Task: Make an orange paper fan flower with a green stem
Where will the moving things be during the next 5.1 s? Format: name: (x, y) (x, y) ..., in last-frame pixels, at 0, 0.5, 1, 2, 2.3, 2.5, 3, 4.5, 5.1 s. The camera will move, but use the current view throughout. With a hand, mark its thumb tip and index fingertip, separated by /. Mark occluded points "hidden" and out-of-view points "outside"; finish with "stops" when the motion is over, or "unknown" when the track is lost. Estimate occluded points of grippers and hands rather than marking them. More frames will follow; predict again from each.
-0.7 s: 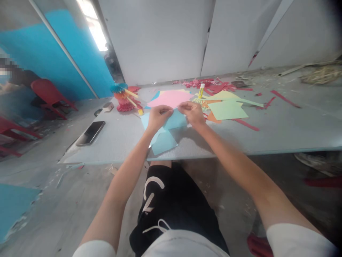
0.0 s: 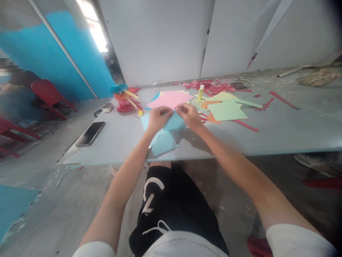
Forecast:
left hand: (173, 112)/(173, 112) (173, 113)/(173, 113) (173, 112)/(173, 113) (172, 112)/(173, 113) (172, 111)/(172, 112) (171, 111)/(170, 113) (165, 110)/(166, 110) (165, 111)/(168, 111) (168, 109)/(168, 111)
right hand: (175, 108)/(175, 110) (176, 109)/(176, 110) (176, 110)/(177, 111) (177, 110)/(178, 110) (179, 109)/(179, 110) (180, 109)/(180, 109) (182, 106)/(182, 106) (179, 110)/(177, 111) (182, 108)/(178, 108)

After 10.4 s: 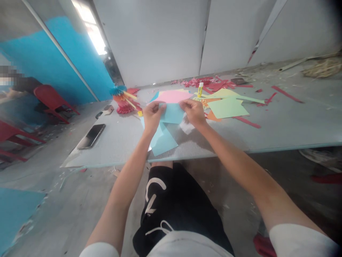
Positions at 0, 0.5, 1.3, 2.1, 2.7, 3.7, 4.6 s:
right hand: (179, 102)/(179, 107) (178, 107)/(177, 106) (178, 105)/(178, 106) (180, 103)/(181, 106) (177, 107)/(179, 105) stops

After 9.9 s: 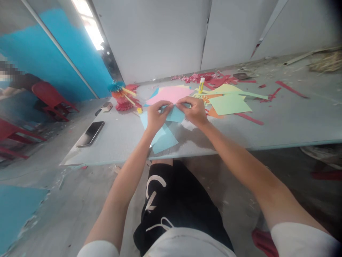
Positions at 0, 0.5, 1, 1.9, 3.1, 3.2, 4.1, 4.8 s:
left hand: (172, 104)/(172, 106) (171, 103)/(171, 105) (168, 101)/(169, 105) (167, 102)/(168, 106) (169, 104)/(167, 104) (169, 104)/(167, 105) (173, 108)/(172, 109) (167, 102)/(167, 100)

